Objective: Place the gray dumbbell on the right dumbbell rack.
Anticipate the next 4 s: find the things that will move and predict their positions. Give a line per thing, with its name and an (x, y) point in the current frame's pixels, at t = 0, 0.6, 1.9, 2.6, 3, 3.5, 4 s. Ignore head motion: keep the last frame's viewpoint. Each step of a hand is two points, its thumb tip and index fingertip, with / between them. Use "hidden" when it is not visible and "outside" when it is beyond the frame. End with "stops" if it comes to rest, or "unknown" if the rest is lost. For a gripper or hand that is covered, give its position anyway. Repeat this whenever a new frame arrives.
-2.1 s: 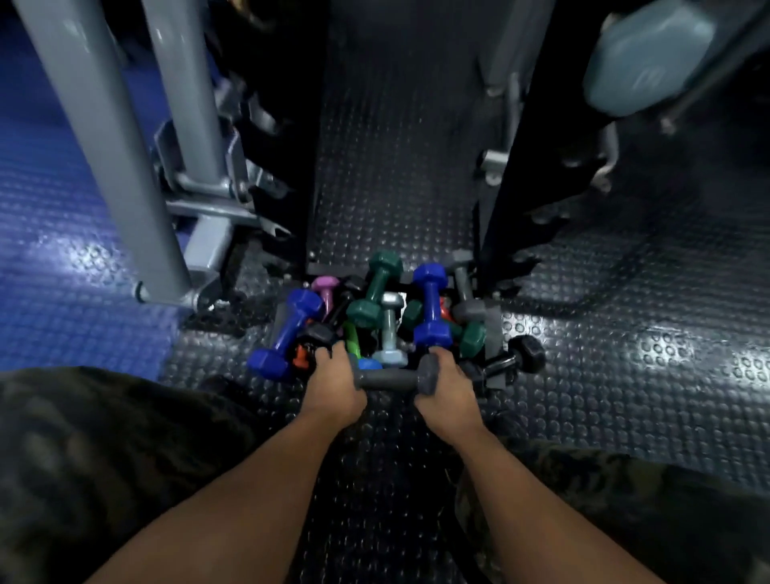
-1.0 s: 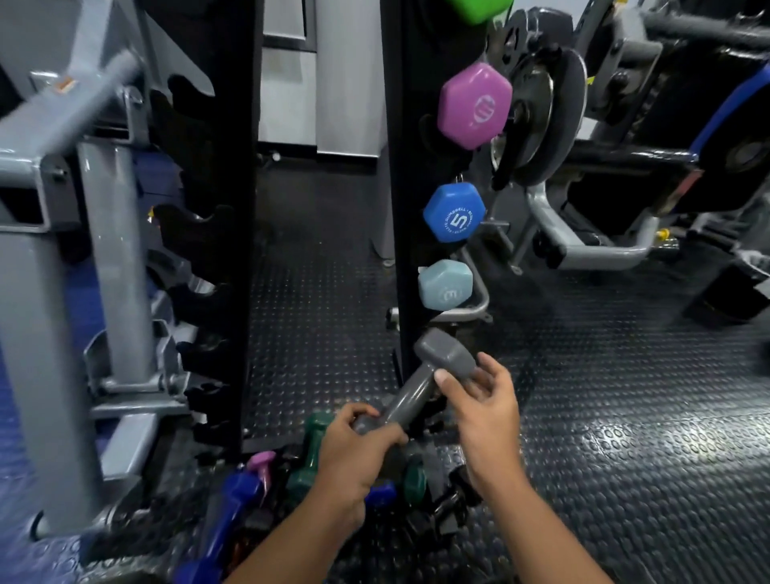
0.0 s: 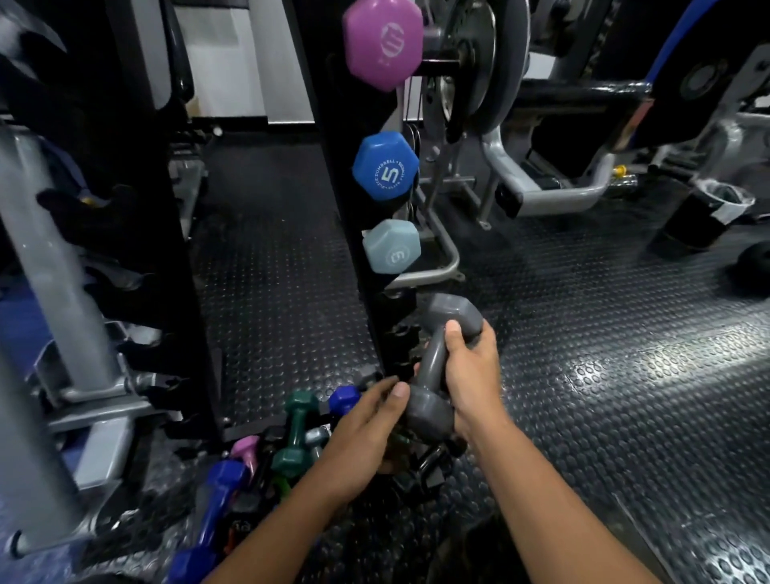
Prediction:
gray dumbbell: (436, 362) (423, 343) (437, 308) (425, 283) (422, 273) (401, 296) (401, 297)
left hand: (403, 375)/(409, 376) (424, 378)/(416, 375) (376, 287)/(342, 242) (376, 287)/(348, 244) (374, 288)/(359, 248) (373, 290)/(360, 250) (371, 285)/(356, 240)
right hand: (449, 319)/(456, 312) (421, 351)/(421, 328) (427, 309)/(439, 289) (412, 269)/(427, 247) (412, 254)/(417, 233) (411, 265)/(394, 264) (407, 272)/(393, 274)

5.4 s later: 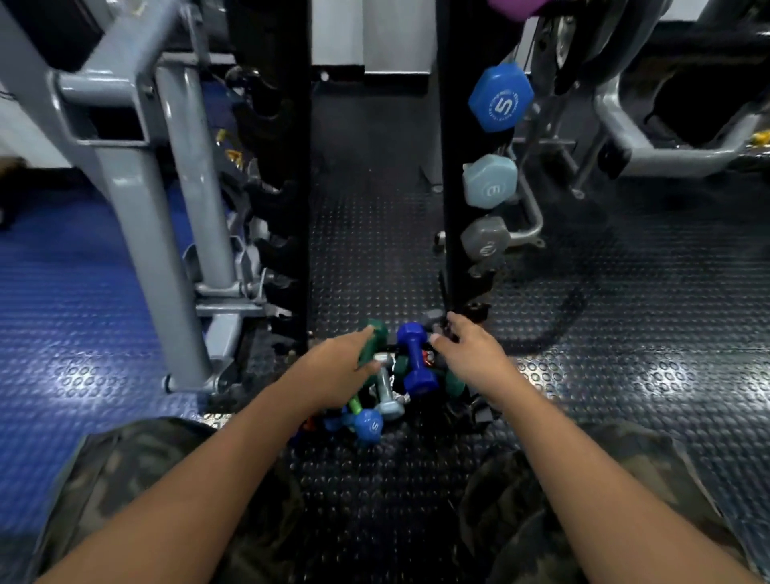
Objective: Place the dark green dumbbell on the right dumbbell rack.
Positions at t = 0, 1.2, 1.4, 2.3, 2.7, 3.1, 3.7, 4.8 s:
dark green dumbbell: (373, 341) (373, 341) (373, 341) (364, 348) (370, 354) (384, 357) (426, 338) (501, 302)
left hand: (381, 361)/(372, 322) (339, 396)/(332, 389) (352, 381)/(344, 370) (326, 378)/(329, 372) (332, 361)/(331, 366) (382, 328)/(361, 309) (418, 333)/(398, 322) (462, 306)/(475, 323)
right hand: (432, 334)/(450, 312) (394, 401)/(403, 395) (374, 382)/(380, 387) (346, 368)/(358, 368) (359, 379)/(365, 379) (390, 401)/(395, 384) (457, 368)/(463, 326) (531, 276)/(539, 265)

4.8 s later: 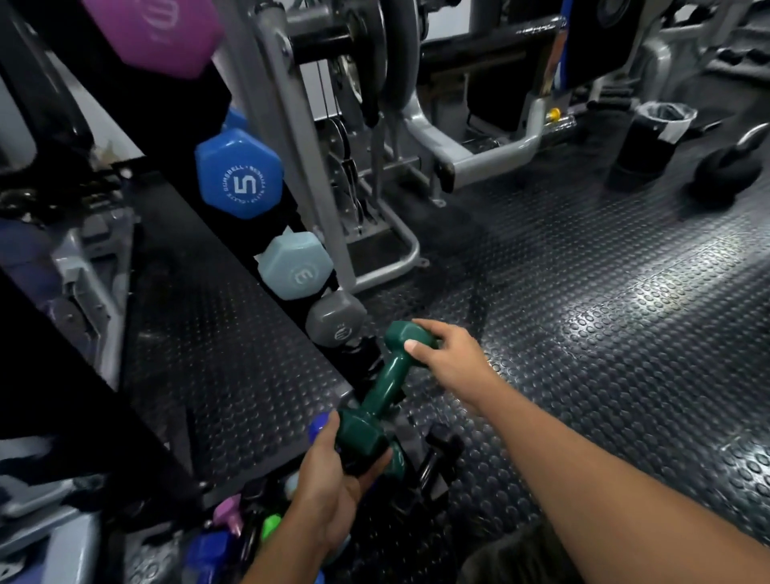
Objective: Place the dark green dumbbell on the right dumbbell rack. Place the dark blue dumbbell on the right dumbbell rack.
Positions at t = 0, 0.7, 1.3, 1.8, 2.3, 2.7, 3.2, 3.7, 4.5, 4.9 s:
dark green dumbbell: (385, 385) (367, 331) (365, 336) (363, 354) stops
left hand: (339, 415)/(366, 424) (342, 361)/(362, 356) (347, 352)/(370, 346) (346, 368)/(374, 364) (333, 362)/(343, 360) (330, 358)/(336, 355) (338, 344)/(341, 358) (324, 419)/(311, 416) (234, 545)/(231, 505) (262, 506)/(261, 482)
right hand: (404, 343)/(410, 321) (372, 282)/(372, 271) (351, 270)/(348, 263) (348, 298)/(335, 293) (338, 307)/(331, 289) (337, 304)/(327, 286) (353, 300)/(347, 286) (406, 365)/(404, 350) (323, 514)/(332, 465) (324, 494)/(335, 457)

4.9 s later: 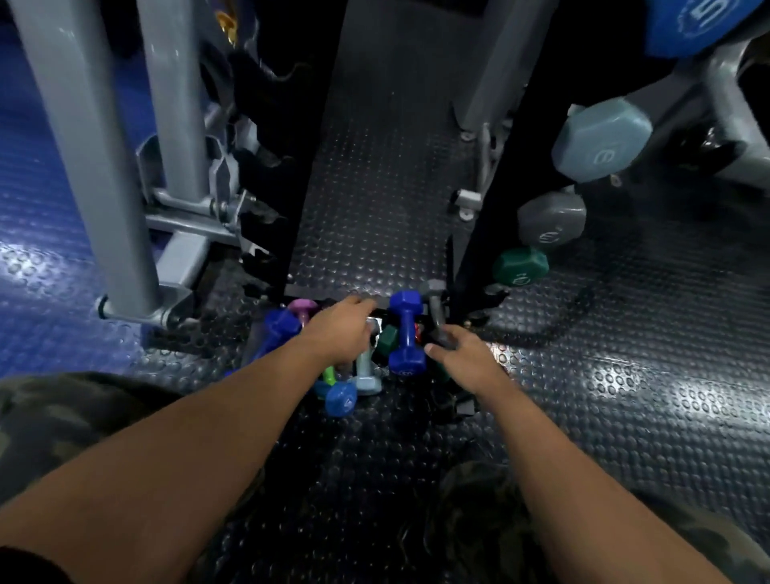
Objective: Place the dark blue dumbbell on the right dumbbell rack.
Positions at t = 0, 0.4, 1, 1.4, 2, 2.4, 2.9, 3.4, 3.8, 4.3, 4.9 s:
dark blue dumbbell: (407, 331) (406, 327) (407, 325) (404, 329) (414, 350) (446, 362) (514, 381) (542, 328) (542, 302) (540, 280) (533, 268)
left hand: (373, 322)/(374, 305) (383, 321)/(385, 304) (397, 318)/(397, 299) (410, 304)/(406, 284) (432, 292)/(411, 294) (425, 294)/(414, 305) (483, 311)/(470, 328) (492, 296)/(486, 307) (499, 299)/(500, 312) (509, 299)/(512, 298) (509, 290)/(512, 289)
right hand: (425, 348)/(439, 328) (402, 344)/(415, 349) (387, 346)/(423, 352) (386, 347)/(406, 359) (397, 386)/(433, 378) (457, 420)/(485, 370) (550, 427)/(577, 373) (589, 340)/(586, 294) (577, 271)/(569, 270) (560, 240)/(559, 232) (549, 242)/(534, 229)

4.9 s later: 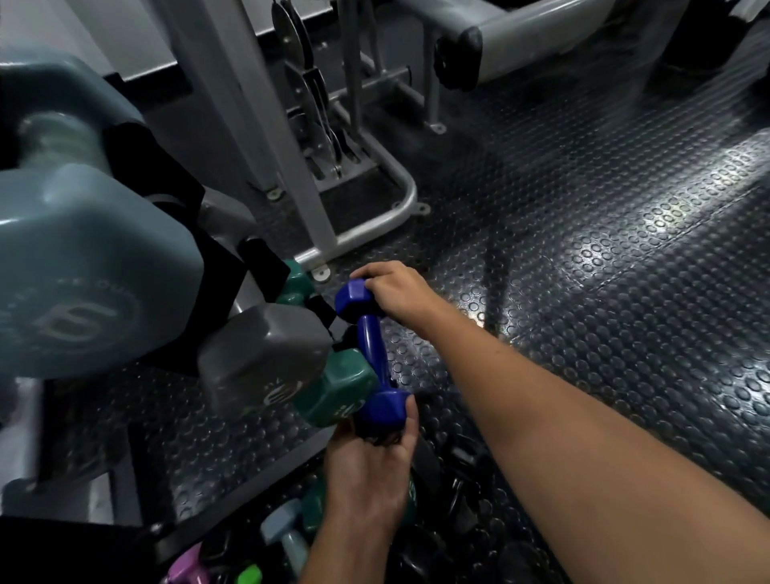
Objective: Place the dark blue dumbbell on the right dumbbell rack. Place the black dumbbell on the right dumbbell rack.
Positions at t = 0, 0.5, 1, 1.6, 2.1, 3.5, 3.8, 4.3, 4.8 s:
dark blue dumbbell: (372, 353) (364, 353) (362, 351) (360, 350) (382, 394) (372, 396) stops
left hand: (369, 398)/(378, 382) (368, 404)/(373, 384) (398, 407)/(362, 406) (404, 413)/(352, 402) (386, 419)/(342, 410) outside outside outside outside
right hand: (377, 290)/(350, 287) (362, 289)/(342, 284) (358, 287)/(344, 282) (343, 290)/(340, 282) (340, 320)/(326, 303) outside outside outside outside

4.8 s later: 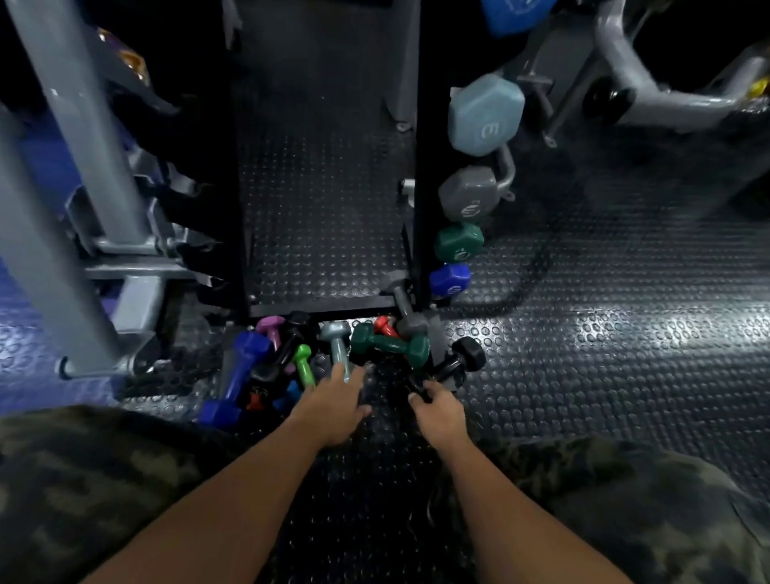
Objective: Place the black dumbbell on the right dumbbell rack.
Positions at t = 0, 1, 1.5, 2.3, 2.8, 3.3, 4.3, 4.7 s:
black dumbbell: (446, 368) (436, 380) (431, 382) (436, 384) (446, 337) (446, 314) (434, 284) (436, 282)
left hand: (368, 406)/(361, 368) (434, 395)/(423, 367) (444, 399)/(410, 376) (450, 403)/(427, 385) (472, 356)/(440, 343) (465, 340)/(451, 332) (460, 306)/(448, 310) (458, 305)/(446, 302)
right hand: (413, 393)/(424, 382) (464, 340)/(480, 343) (459, 335)/(473, 338) (464, 340)/(472, 344) (489, 285)/(489, 290) (490, 268)/(496, 264) (465, 250)/(467, 238) (457, 250)/(465, 239)

